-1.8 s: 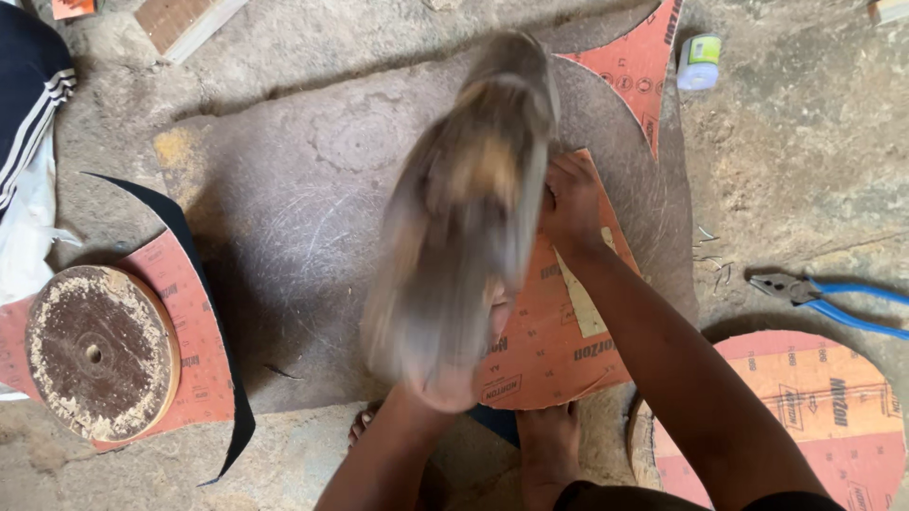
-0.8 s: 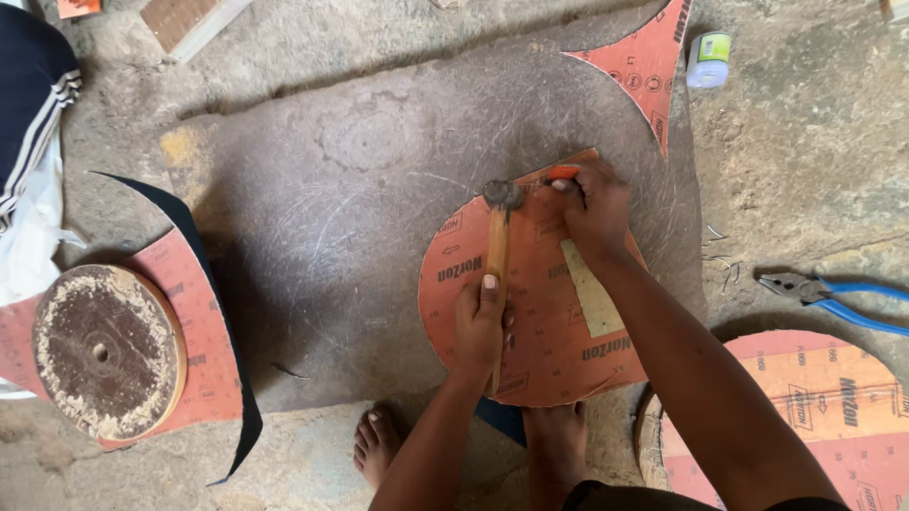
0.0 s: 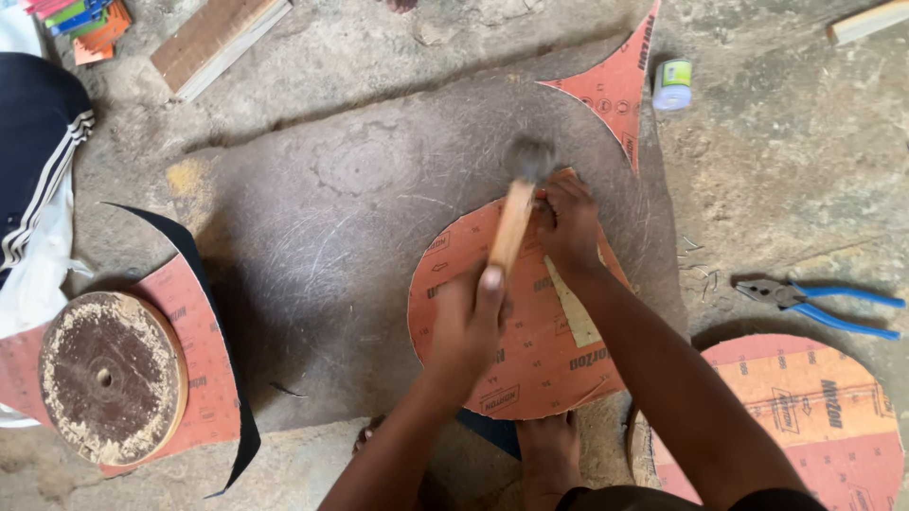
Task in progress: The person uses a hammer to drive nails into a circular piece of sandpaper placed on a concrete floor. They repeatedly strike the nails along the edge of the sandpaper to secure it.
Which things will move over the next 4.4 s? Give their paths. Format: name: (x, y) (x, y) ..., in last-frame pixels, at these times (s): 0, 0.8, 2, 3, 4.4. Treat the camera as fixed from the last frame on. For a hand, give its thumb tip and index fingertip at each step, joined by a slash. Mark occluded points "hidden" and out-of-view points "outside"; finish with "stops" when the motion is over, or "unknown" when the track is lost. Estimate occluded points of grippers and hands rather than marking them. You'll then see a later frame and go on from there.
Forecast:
wooden-handled hammer: (507, 241) (499, 271) (554, 228) (501, 273) (516, 264)
small orange cutting blade: (543, 193) (572, 183) (588, 211) (580, 192) (572, 204)
left hand: (492, 252)/(508, 291) (490, 277)/(506, 309) (505, 317)/(524, 288) (494, 283)/(509, 316) (505, 275)/(517, 315)
right hand: (544, 198)/(541, 193) (574, 192)/(568, 182) (561, 209)/(563, 199) (577, 204)/(578, 195) (579, 207)/(569, 197)

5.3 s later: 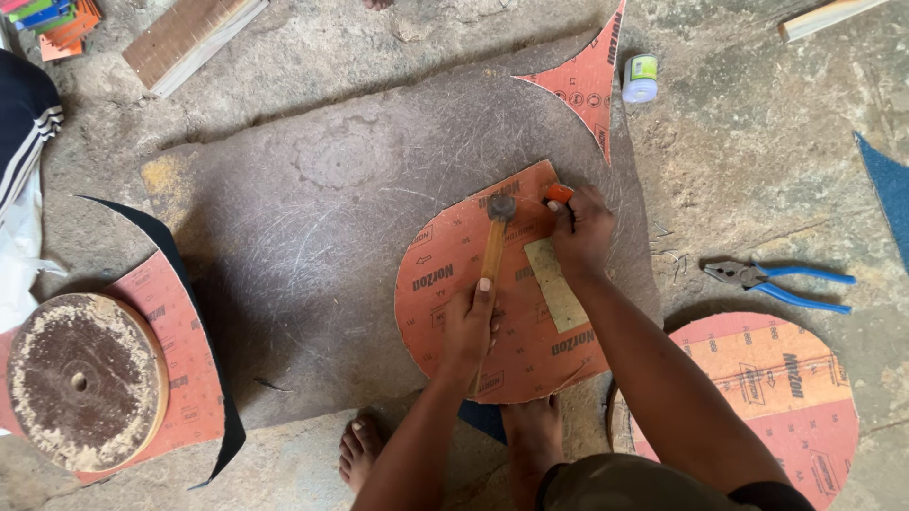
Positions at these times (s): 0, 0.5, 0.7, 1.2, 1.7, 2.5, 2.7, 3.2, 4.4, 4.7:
wooden-handled hammer: (490, 273) (572, 251) (507, 242) (498, 262) (495, 267) (516, 261) (499, 277) (494, 264) (660, 303) (567, 267)
small orange cutting blade: (558, 194) (553, 193) (554, 192) (585, 184) (567, 195) (571, 203) (587, 199) (579, 203) (566, 208) (571, 204)
left hand: (482, 276)/(493, 309) (523, 297)/(537, 282) (499, 249)/(513, 274) (494, 266)/(502, 296) (491, 267)/(500, 299) (506, 274)/(515, 304) (497, 283)/(504, 311) (489, 273)/(499, 299) (542, 323)/(548, 307) (542, 282)/(540, 318)
right hand: (557, 201)/(556, 194) (563, 205)/(563, 197) (564, 204)/(562, 195) (574, 193)/(575, 187) (568, 202)/(570, 195) (569, 217)/(566, 206) (574, 210)/(577, 208) (570, 210)/(585, 221) (567, 215)/(565, 204) (587, 206)/(580, 203)

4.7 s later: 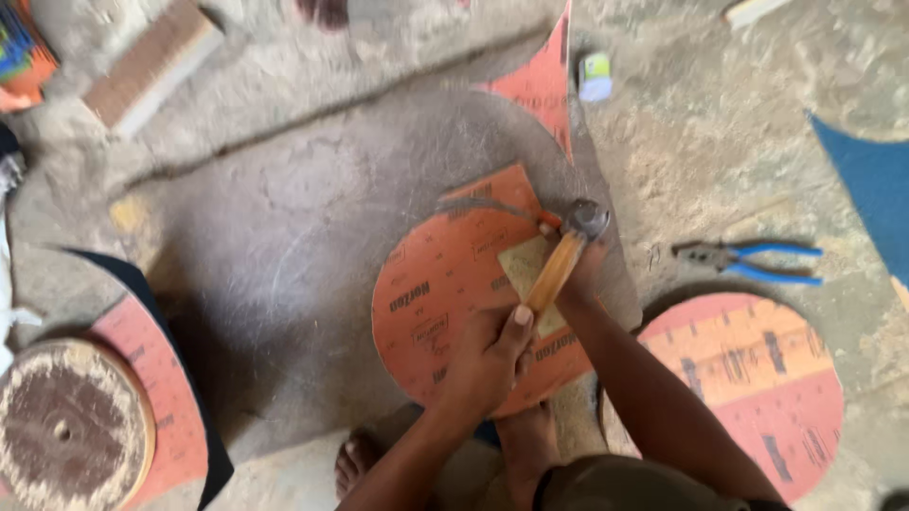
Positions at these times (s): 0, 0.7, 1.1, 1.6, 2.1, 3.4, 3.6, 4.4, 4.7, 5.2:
wooden-handled hammer: (547, 287) (441, 304) (437, 300) (438, 303) (450, 278) (442, 306) (450, 310) (477, 334) (481, 330) (471, 318)
orange sandpaper disc with pale label: (486, 305) (472, 323) (468, 320) (469, 323) (475, 324) (477, 315) (481, 319) (567, 327) stops
small orange cutting blade: (550, 220) (515, 210) (496, 212) (493, 216) (493, 222) (614, 290) (623, 286) (543, 199) (544, 214) (571, 174)
curved triangular sandpaper offcut: hidden (418, 205) (415, 201) (416, 205) (417, 209) (411, 179) stops
left hand: (523, 303)/(525, 340) (434, 309)/(464, 336) (430, 312)/(459, 338) (429, 312)/(457, 340) (433, 305)/(463, 327) (437, 317)/(461, 341) (445, 315)/(463, 339) (479, 344)/(491, 368) (482, 341)/(494, 364) (479, 326)/(494, 348)
right hand: (565, 221)/(559, 219) (504, 212)/(500, 205) (494, 221)/(493, 216) (488, 221)/(490, 217) (497, 223)/(493, 211) (607, 300)/(613, 288) (612, 298)/(607, 282) (551, 211)/(557, 206) (542, 230)/(543, 220) (565, 193)/(560, 191)

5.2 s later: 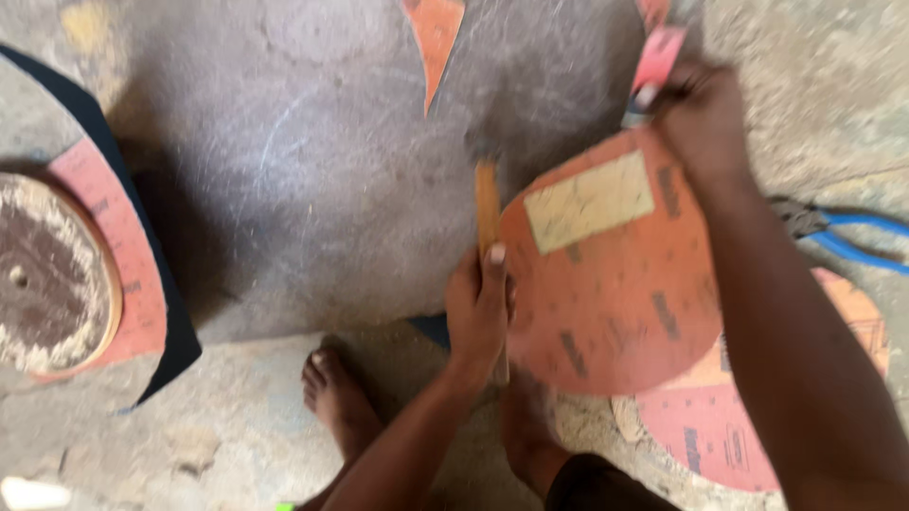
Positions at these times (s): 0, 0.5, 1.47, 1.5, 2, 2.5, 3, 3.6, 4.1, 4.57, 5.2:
wooden-handled hammer: (490, 237) (515, 243) (485, 231) (486, 232) (483, 230) (483, 231) (487, 209) (477, 200) (503, 218) stops
orange sandpaper disc with pale label: (608, 263) (595, 265) (532, 250) (533, 251) (531, 248) (529, 248) (530, 248) (537, 254) (522, 246) stops
small orange cutting blade: (655, 67) (642, 52) (602, 102) (601, 102) (577, 105) (586, 106) (576, 106) (583, 117) (604, 107) (601, 113) (586, 115)
left hand: (498, 248)/(511, 276) (526, 252)/(526, 274) (487, 240)/(498, 270) (486, 239)/(498, 270) (486, 241)/(496, 271) (484, 240)/(497, 270) (481, 223)/(500, 255) (473, 221)/(496, 263) (497, 231)/(509, 265) (494, 235)/(508, 266) (500, 224)/(513, 261)
right hand: (639, 94)/(633, 90) (649, 78)/(662, 70) (591, 117)/(605, 126) (589, 117)/(604, 128) (573, 115)/(581, 111) (574, 118)/(578, 112) (577, 117)/(573, 108) (583, 125)/(577, 113) (595, 120)/(591, 116) (591, 124)/(587, 119) (590, 128)/(583, 126)

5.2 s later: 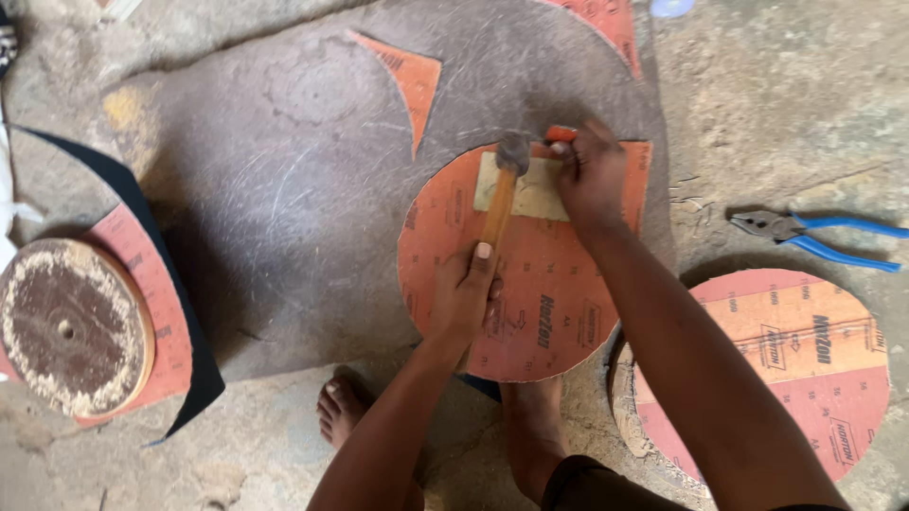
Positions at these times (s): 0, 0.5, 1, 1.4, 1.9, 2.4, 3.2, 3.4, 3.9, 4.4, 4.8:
wooden-handled hammer: (493, 231) (491, 198) (497, 242) (495, 239) (498, 237) (541, 223) (500, 228) (499, 232) (503, 221) (543, 205) (503, 249)
orange sandpaper disc with pale label: (514, 261) (519, 258) (510, 256) (508, 255) (511, 257) (513, 262) (506, 244) stops
small orange cutting blade: (560, 136) (560, 139) (585, 127) (577, 140) (569, 137) (579, 138) (595, 140) (594, 141) (586, 133) (591, 141) (622, 143)
left hand: (486, 238)/(502, 271) (486, 207)/(504, 248) (491, 249)/(499, 282) (488, 247)/(499, 280) (492, 243)/(502, 278) (529, 235)/(533, 264) (494, 237)/(503, 272) (493, 240)/(505, 271) (495, 230)/(505, 269) (527, 223)/(536, 267) (498, 253)/(508, 285)
right hand: (564, 147)/(558, 146) (564, 152)/(562, 147) (578, 142)/(573, 138) (572, 148)/(569, 142) (571, 149)/(564, 141) (573, 156)/(568, 148) (588, 148)/(589, 140) (588, 149)/(588, 140) (586, 154)/(582, 143) (585, 156)/(584, 143) (606, 149)/(604, 147)

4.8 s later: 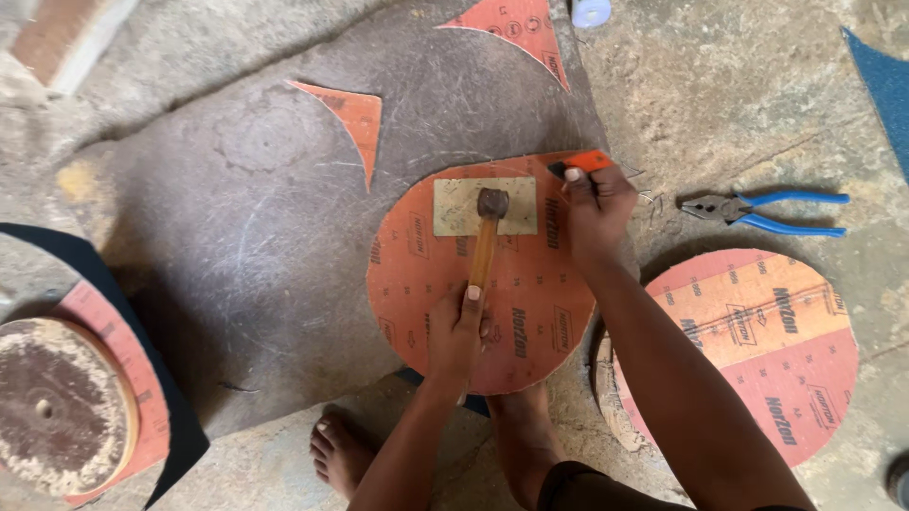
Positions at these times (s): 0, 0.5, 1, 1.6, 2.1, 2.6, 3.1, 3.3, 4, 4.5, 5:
wooden-handled hammer: (479, 274) (481, 272) (481, 269) (496, 264) (501, 263) (496, 280) (487, 273) (488, 276) (474, 276) (491, 286) (374, 253)
orange sandpaper disc with pale label: (483, 275) (483, 272) (483, 272) (486, 278) (492, 297) (484, 285) (480, 277) (482, 280) (483, 279) (490, 289) (502, 274)
small orange cutting blade: (582, 163) (575, 165) (559, 164) (557, 166) (561, 188) (609, 180) (598, 193) (574, 165) (525, 168) (566, 199) (609, 232)
small sandpaper corner offcut: hidden hidden hidden hidden hidden (576, 169) (571, 166) (582, 176) (593, 215) hidden hidden
left hand: (475, 278)/(487, 308) (477, 276)/(487, 309) (476, 277)/(485, 310) (486, 275)/(499, 310) (490, 277)/(505, 315) (487, 285)/(499, 320) (482, 280)/(495, 311) (486, 281)/(497, 314) (473, 290)/(487, 316) (491, 296)/(494, 326) (377, 287)/(394, 293)
right hand: (568, 170)/(566, 168) (565, 173)/(567, 169) (551, 174)/(556, 170) (557, 185)/(564, 182) (558, 198)/(568, 203) (593, 186)/(590, 187) (589, 200)/(593, 186) (573, 184)/(580, 168) (531, 184)/(528, 174) (586, 129)/(587, 124) (601, 250)/(598, 244)

